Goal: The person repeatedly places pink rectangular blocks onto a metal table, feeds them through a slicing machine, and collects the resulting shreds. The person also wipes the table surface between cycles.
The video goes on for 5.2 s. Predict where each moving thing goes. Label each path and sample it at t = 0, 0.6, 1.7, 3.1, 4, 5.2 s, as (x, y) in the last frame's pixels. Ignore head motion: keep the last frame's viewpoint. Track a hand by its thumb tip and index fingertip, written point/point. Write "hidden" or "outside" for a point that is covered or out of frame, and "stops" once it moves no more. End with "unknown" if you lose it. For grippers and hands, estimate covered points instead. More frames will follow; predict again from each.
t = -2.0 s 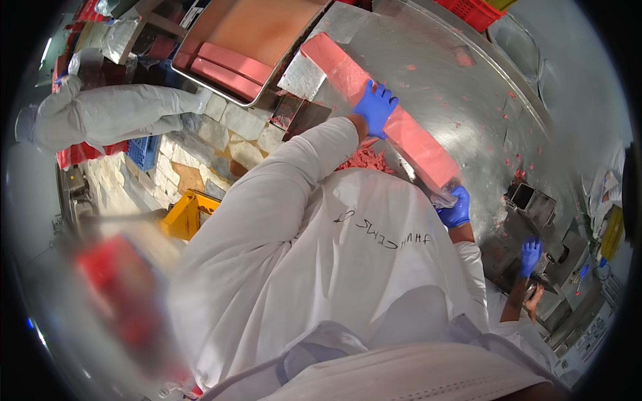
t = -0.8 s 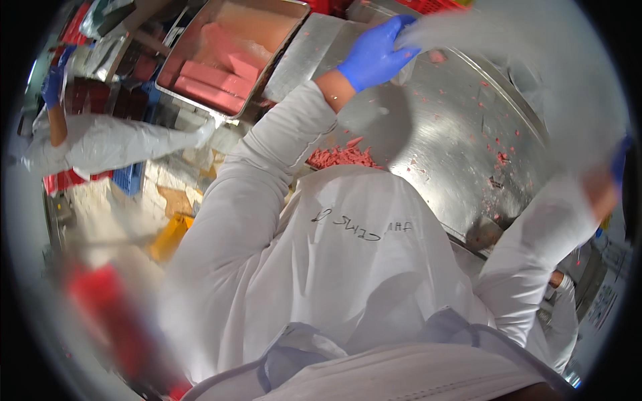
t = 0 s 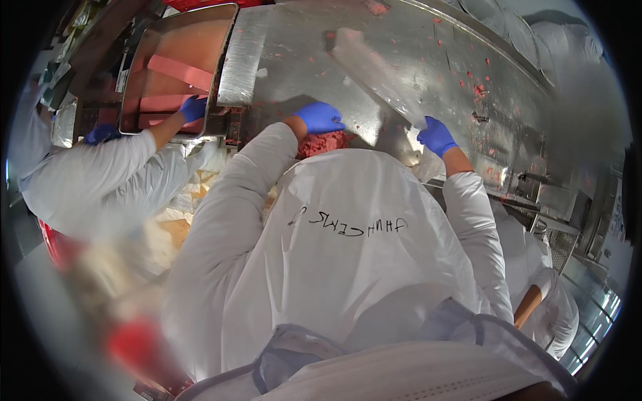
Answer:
clear plastic sleeve: (378, 78) (381, 114) (351, 104) (485, 43) hidden hidden
small pink-stained plastic scrap: (376, 7) (376, 7) (376, 7) (376, 7) hidden (321, 91)
left hand: (342, 130)/(344, 110) (337, 99)/(339, 96) (296, 66)/(357, 85) (404, 84)/(410, 66) (371, 17)/(366, 0) (312, 108)/(300, 82)
right hand: (419, 134)/(419, 117) (406, 136)/(410, 106) (410, 137)/(412, 127) (489, 61)/(507, 46) (437, 27)/(459, 22) (446, 161)/(456, 164)

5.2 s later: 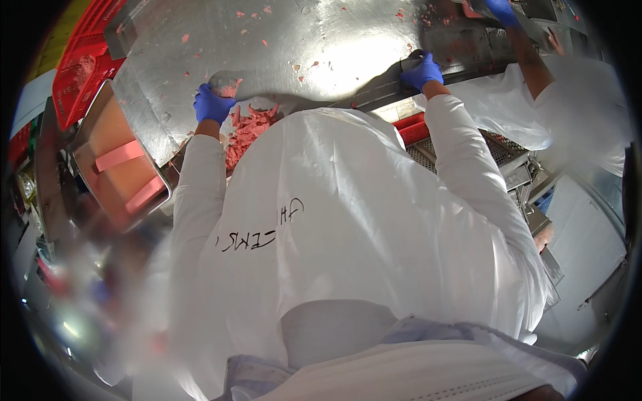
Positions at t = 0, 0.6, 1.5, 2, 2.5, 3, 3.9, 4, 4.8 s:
long pink meat block: hidden outside outside outside outside outside (359, 2) (349, 6) (222, 71)
clear plastic sleeve: hidden hidden hidden hidden hidden outside (359, 2) (349, 7) (222, 71)
small pink-stained plastic scrap: (225, 86) (236, 99) hidden hidden hidden hidden hidden hidden hidden
left hand: (233, 101)/(207, 87) (250, 99)/(250, 97) unknown
right hand: (402, 66)/(418, 61) (397, 72)/(401, 63) (330, 82)/(319, 77) (405, 106)/(394, 100) (399, 34)/(385, 30) outside (366, 4)/(355, 4) (348, 11)/(339, 14) (305, 15)/(306, 14)

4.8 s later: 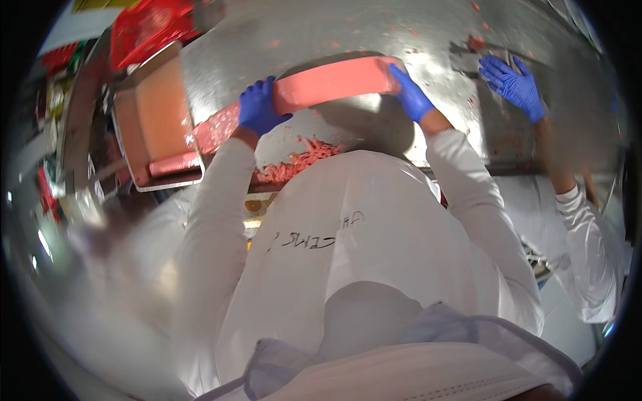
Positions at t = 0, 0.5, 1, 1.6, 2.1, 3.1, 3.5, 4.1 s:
long pink meat block: (299, 90) (291, 100) (299, 106) (241, 121) (168, 163) (153, 201) stops
clear plastic sleeve: (299, 90) (296, 99) (324, 104) (256, 117) (181, 148) (211, 144) (270, 139) (333, 115)
left hand: (288, 112)/(274, 77) (288, 118)/(276, 81) (286, 121)/(276, 85) (321, 134)/(309, 94) (211, 117)/(207, 121) unknown
right hand: (393, 71)/(392, 66) (422, 102)/(418, 103) (468, 103)/(461, 106) (355, 109)/(352, 107) (425, 131)/(414, 125) (412, 142)/(411, 118) (249, 146)/(219, 80) (373, 118)/(339, 110)

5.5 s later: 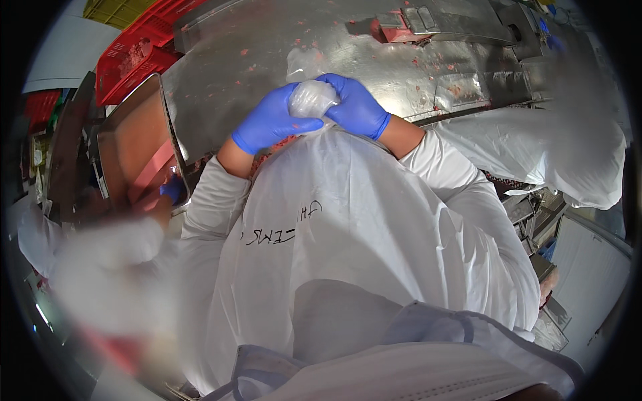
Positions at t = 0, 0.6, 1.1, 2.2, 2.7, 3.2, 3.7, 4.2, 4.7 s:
long pink meat block: (394, 28) (394, 28) (394, 28) (394, 29) (373, 38) (311, 51) (255, 83) (258, 96) (192, 122)
clear plastic sleeve: (312, 98) (357, 62) hidden hidden hidden hidden hidden hidden hidden
clear plastic sleeve: hidden hidden hidden (385, 44) (372, 54) (306, 63) (261, 91) (276, 96) (220, 114)
left hand: (313, 110)/(314, 92) (335, 82)/(336, 59) (351, 85)/(350, 80) (404, 29)/(397, 37) (367, 44)/(363, 49) (244, 105)/(246, 84) (262, 108)/(245, 78) (266, 115)/(249, 82) (296, 100)/(292, 77)
right hand: (319, 111)/(308, 83) (372, 72)/(374, 45) (435, 53)/(438, 49) (407, 40)/(400, 36) (372, 56)/(362, 55) (338, 55)/(340, 48) (352, 63)/(347, 65) (389, 95)/(379, 96) (313, 102)/(310, 100)

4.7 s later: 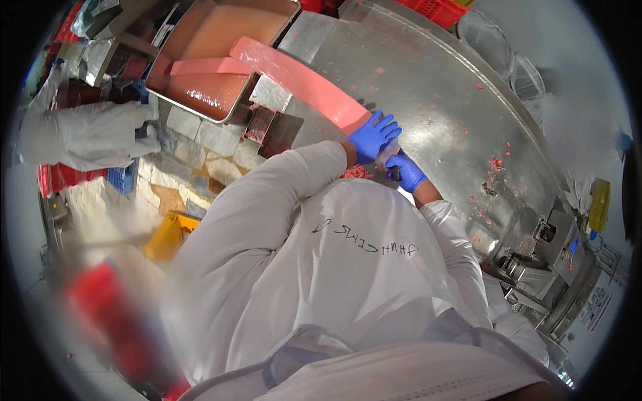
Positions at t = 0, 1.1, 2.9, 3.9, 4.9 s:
long pink meat block: (306, 83) (239, 67) (228, 79) (228, 79) hidden
clear plastic sleeve: (321, 94) (271, 92) (373, 125) (400, 138) (442, 188)
left hand: (381, 147)/(396, 130) (315, 90)/(314, 91) (401, 171)/(422, 158) (382, 170)/(406, 184) (442, 189)/(444, 180)
right hand: (391, 162)/(389, 158) (414, 188)/(403, 180) (406, 189)/(411, 172) (420, 206)/(426, 198) (453, 198)/(447, 178)

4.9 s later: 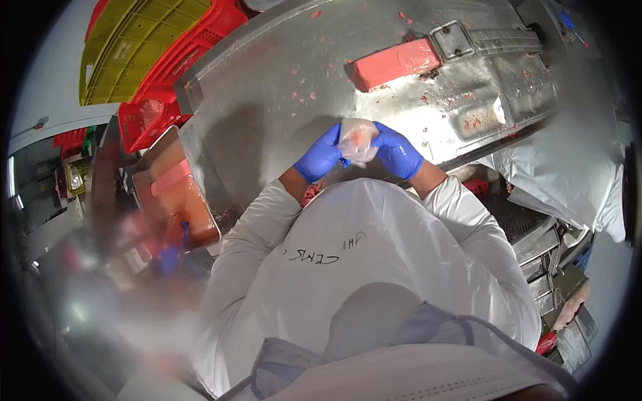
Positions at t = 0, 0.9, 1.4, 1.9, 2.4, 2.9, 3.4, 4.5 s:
long pink meat block: (394, 63) (394, 63) (401, 67) (359, 87) (290, 128) (253, 161) (176, 221) (170, 242)
clear plastic sleeve: (394, 63) (394, 63) (403, 71) (360, 89) (293, 129) (277, 146) (241, 172) (207, 145)
left hand: (356, 144)/(358, 129) (387, 44)/(385, 47) (394, 82)/(391, 81) (300, 133)/(311, 123) (282, 156)/(259, 125) (277, 160)/(253, 133) (230, 160)/(227, 151) (294, 155)/(292, 138)
right hand: (372, 141)/(356, 125) (413, 80)/(408, 78) (396, 90)/(387, 87) (314, 162)/(313, 163) (369, 83)/(371, 82) (376, 144)/(379, 144) (303, 186)/(283, 162) (313, 166)/(304, 153)

